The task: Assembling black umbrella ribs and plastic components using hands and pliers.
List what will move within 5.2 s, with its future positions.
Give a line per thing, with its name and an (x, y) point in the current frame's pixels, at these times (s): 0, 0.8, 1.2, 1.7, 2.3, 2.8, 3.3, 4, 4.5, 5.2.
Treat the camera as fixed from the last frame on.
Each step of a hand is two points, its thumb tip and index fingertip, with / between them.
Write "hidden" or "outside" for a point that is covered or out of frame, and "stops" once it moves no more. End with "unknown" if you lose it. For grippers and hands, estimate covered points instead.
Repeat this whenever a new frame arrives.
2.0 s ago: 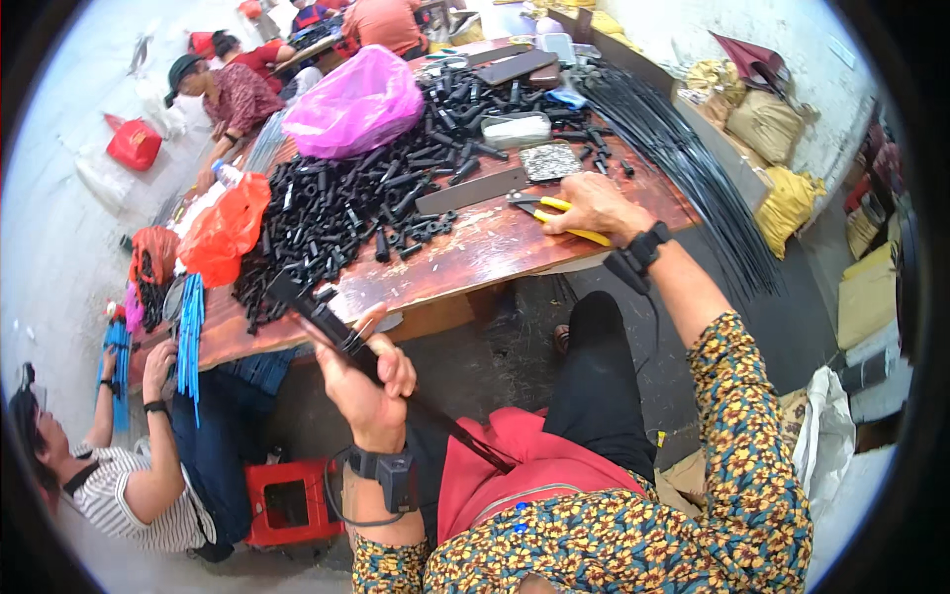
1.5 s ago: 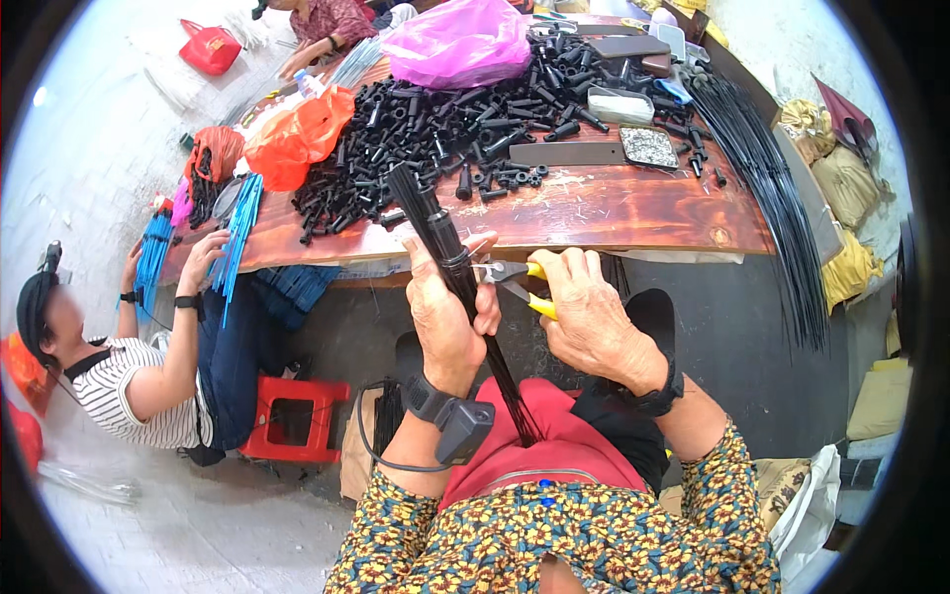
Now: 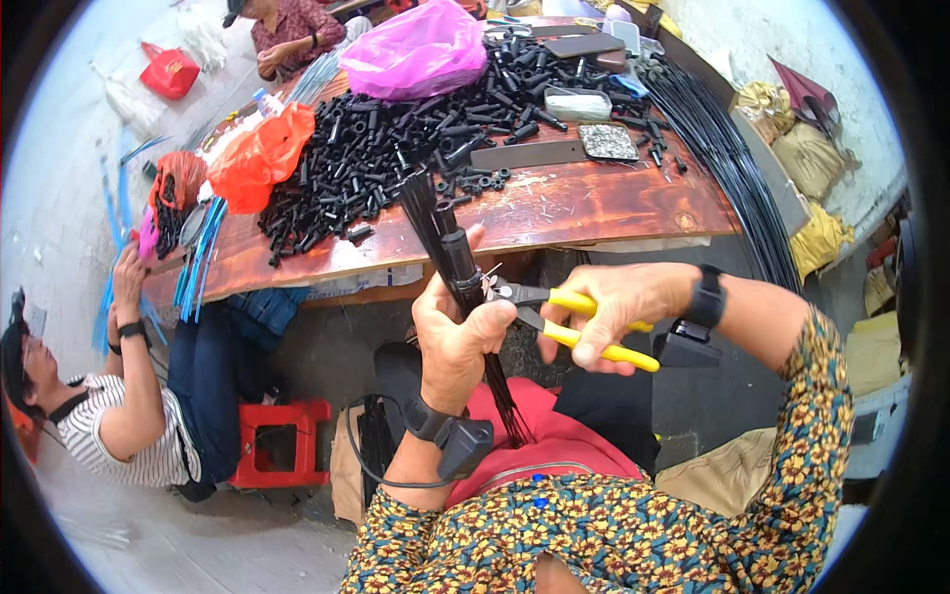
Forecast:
yellow-handled pliers: (564, 318) (559, 284) (558, 304) (550, 288) (561, 279) (560, 279) (544, 267) (518, 259) (501, 284) (538, 259)
black umbrella rib assembly: (471, 297) (470, 299) (468, 299) (466, 299) (474, 298) (470, 302) (461, 293) (449, 299) (440, 302) (449, 308)
left hand: (509, 302)/(493, 256) (513, 291)/(503, 259) (506, 285)/(504, 265) (393, 251)/(501, 266) (407, 248)/(510, 262) (407, 250)/(508, 261) (400, 237)/(494, 252) (383, 248)/(463, 233) (368, 252)/(453, 242) (383, 301)/(432, 237)
right hand: (583, 372)/(558, 358) (582, 298)/(577, 251) (591, 339)/(586, 303) (579, 305)/(562, 263) (600, 280)/(596, 260) (606, 290)/(592, 263) (579, 268)/(576, 252) (561, 276)/(536, 212) (530, 309)/(524, 245) (578, 258)/(554, 219)

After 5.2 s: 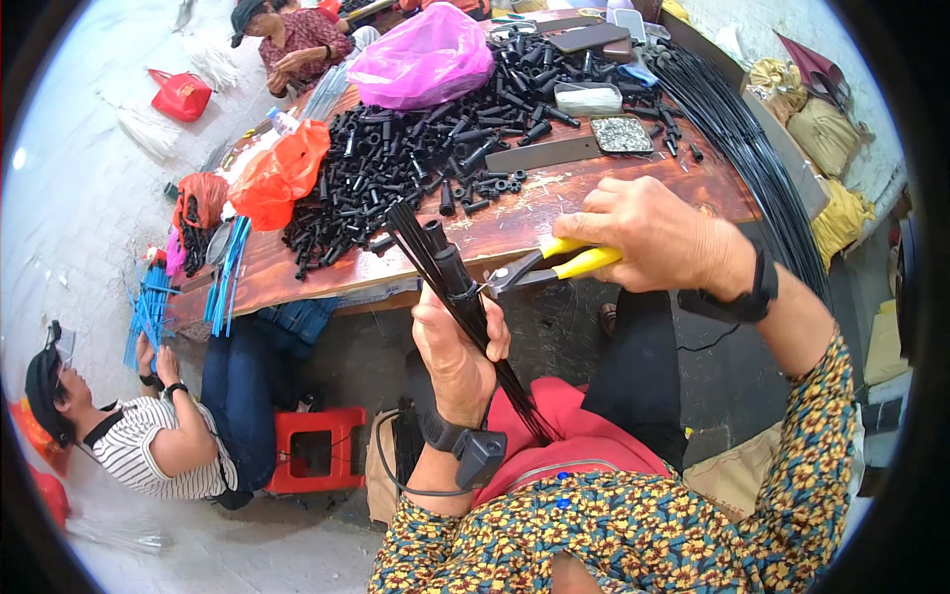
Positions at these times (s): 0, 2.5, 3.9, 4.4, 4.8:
yellow-handled pliers: (555, 261) (559, 287) (609, 111) (596, 113) (586, 119)
black umbrella rib assembly: (469, 315) (480, 304) (468, 291) stops
left hand: (403, 313)/(451, 245) (414, 265)/(508, 260) (413, 254)/(481, 249) (425, 245)/(494, 243) (420, 250)/(489, 246)
right hand: (595, 258)/(568, 221) (604, 311)/(572, 234) (628, 133)/(610, 108) (615, 129)/(613, 122) (614, 134)/(610, 127)

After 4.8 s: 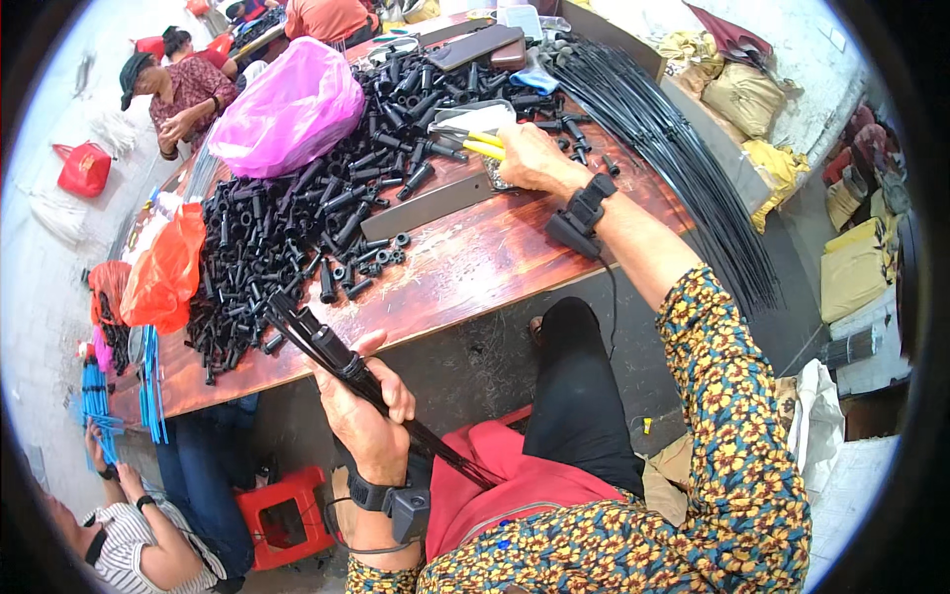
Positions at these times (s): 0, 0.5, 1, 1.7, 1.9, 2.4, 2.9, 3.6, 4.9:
yellow-handled pliers: (478, 143) (526, 122) (461, 239) (393, 329) (380, 327) (415, 340) (437, 349) (449, 343) (356, 338)
black umbrella rib assembly: (371, 389) (377, 388) (387, 399) (375, 431) (375, 431) (378, 423) (372, 424) (374, 420) (367, 439)
left hand: (304, 363)/(380, 335) (312, 360)/(387, 333) (414, 372)/(390, 332) (405, 408)/(386, 365) (401, 406)/(384, 358) (300, 405)/(356, 347) (295, 406)/(352, 345) (301, 402)/(361, 343) (281, 423)/(362, 346)
right hand: (512, 155)/(507, 147) (517, 159)/(513, 151) (426, 328)/(416, 295) (419, 414)/(392, 381) (420, 418)/(395, 397) (373, 396)/(368, 367) (373, 397)/(375, 373) (376, 386)/(378, 361) (362, 420)/(362, 398)

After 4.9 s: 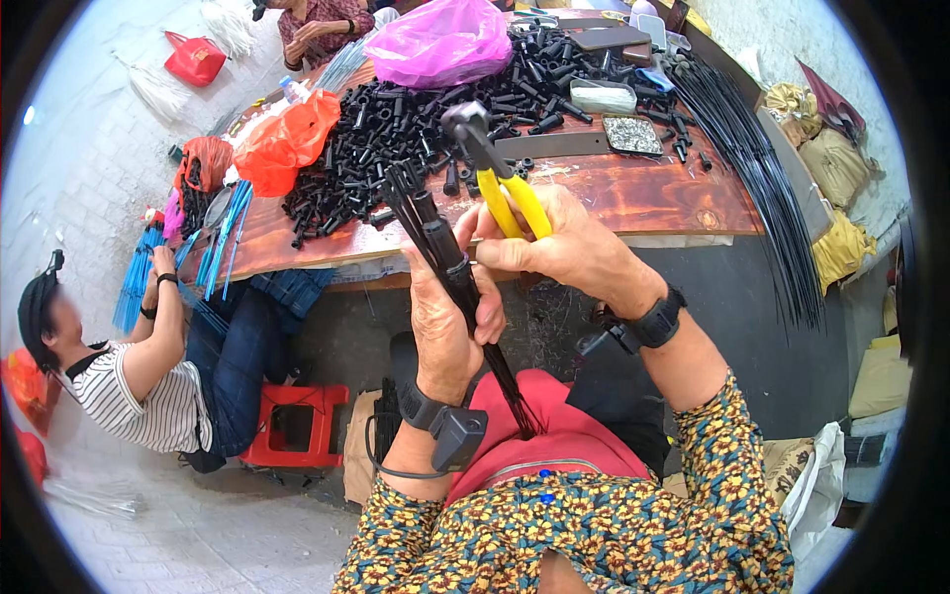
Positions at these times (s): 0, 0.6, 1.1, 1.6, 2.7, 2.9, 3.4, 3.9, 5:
yellow-handled pliers: (502, 184) (522, 261) (519, 254) (521, 255) (524, 276) (526, 263) (506, 259) (520, 252) (519, 260)
black umbrella rib assembly: (463, 294) (439, 295) (446, 296) (448, 295) (442, 300) stops
left hand: (397, 246)/(483, 217) (376, 254)/(476, 244) (376, 246)/(475, 234) (377, 248)/(480, 236) (372, 248)/(473, 241) (379, 248)/(480, 238) (366, 251)/(460, 243) stops
right hand: (482, 253)/(481, 245) (573, 265)/(561, 242) (581, 263)/(541, 204) (578, 263)/(542, 203) (571, 284)/(564, 251) (579, 262)/(580, 246) (559, 259)/(560, 247) (581, 254)/(563, 212) (564, 270)/(556, 226)

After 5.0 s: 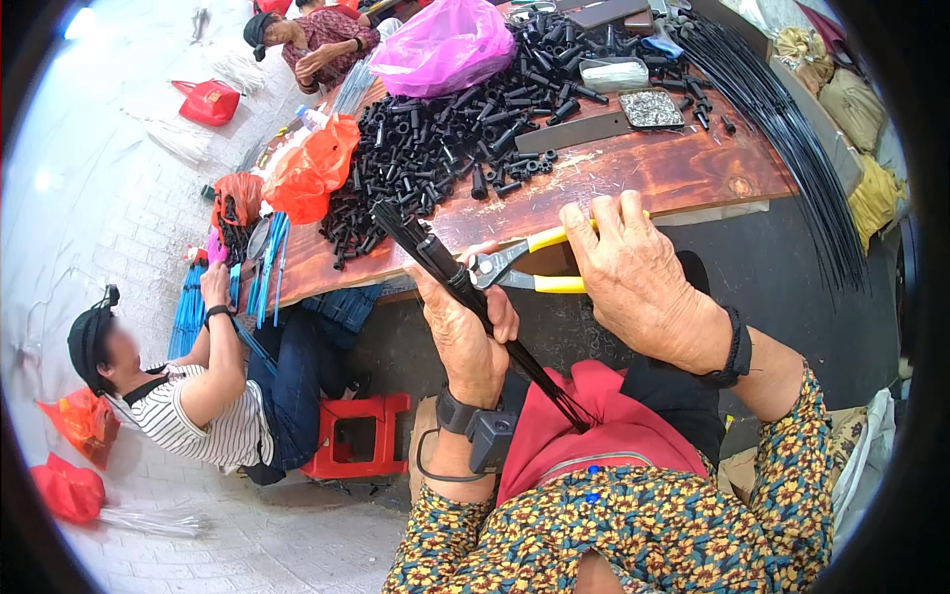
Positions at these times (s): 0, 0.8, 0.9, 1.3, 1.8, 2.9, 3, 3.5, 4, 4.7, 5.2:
yellow-handled pliers: (543, 261) (547, 261) (555, 263) (559, 248) (539, 257) (642, 157) (651, 158) (660, 171) stops
black umbrella rib assembly: (479, 310) (481, 308) (479, 308) (485, 306) (477, 306) (441, 322) (441, 326) (403, 338) (449, 356) (552, 289) (519, 272)
left hand: (401, 272)/(487, 245) (404, 269)/(486, 235) (400, 270)/(484, 236) (410, 264)/(502, 239) (397, 263)/(486, 233) (361, 281)/(425, 237) (358, 286)/(423, 240) (297, 256)/(332, 230) (241, 309)/(268, 281) (509, 277)/(511, 236) (500, 217)/(488, 176)
right hand: (596, 262)/(582, 219) (596, 256)/(578, 218) (606, 258)/(589, 223) (613, 239)/(614, 221) (582, 254)/(587, 237) (640, 183)/(667, 158) (651, 188)/(677, 162) (580, 422)/(579, 416) (524, 426)/(504, 373) (565, 376)/(583, 367) (514, 178)/(510, 176)

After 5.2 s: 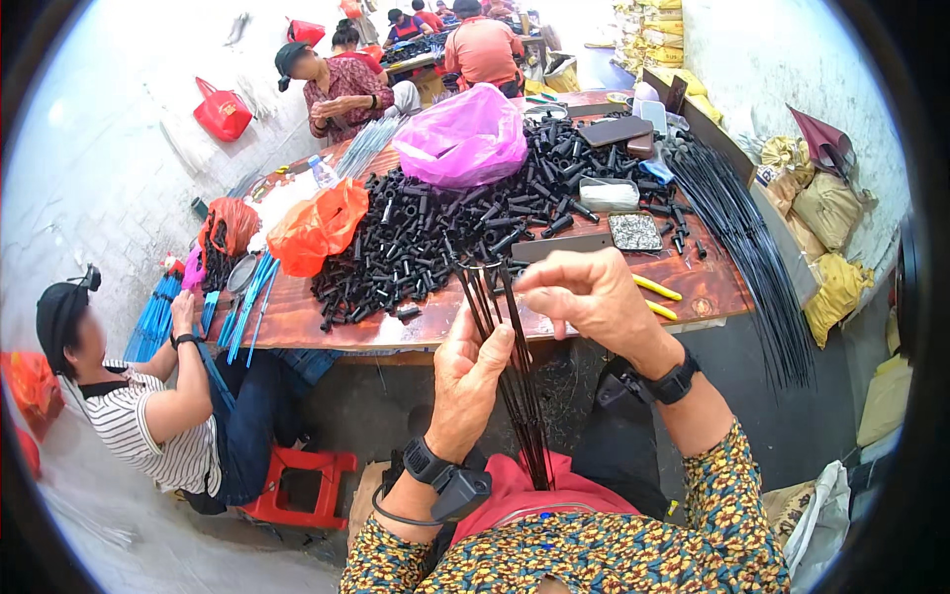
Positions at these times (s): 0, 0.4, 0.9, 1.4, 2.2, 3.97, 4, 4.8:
black umbrella rib assembly: (512, 371) (521, 349) (533, 356) (580, 360) (616, 421) (585, 352) (584, 352) (547, 353)
left hand: (505, 324)/(498, 285) (516, 308)/(524, 290) (505, 320)/(518, 303) (497, 349)/(506, 348) (518, 406)/(522, 401) (535, 404)/(536, 395) (535, 404)/(536, 395) (517, 241)/(536, 243)
right hand: (527, 298)/(521, 293) (505, 273)/(508, 279) (523, 273)/(507, 268) (607, 247)/(561, 239) (757, 332)/(756, 319) (601, 256)/(589, 243) (600, 256)/(589, 242) (517, 281)/(527, 239)

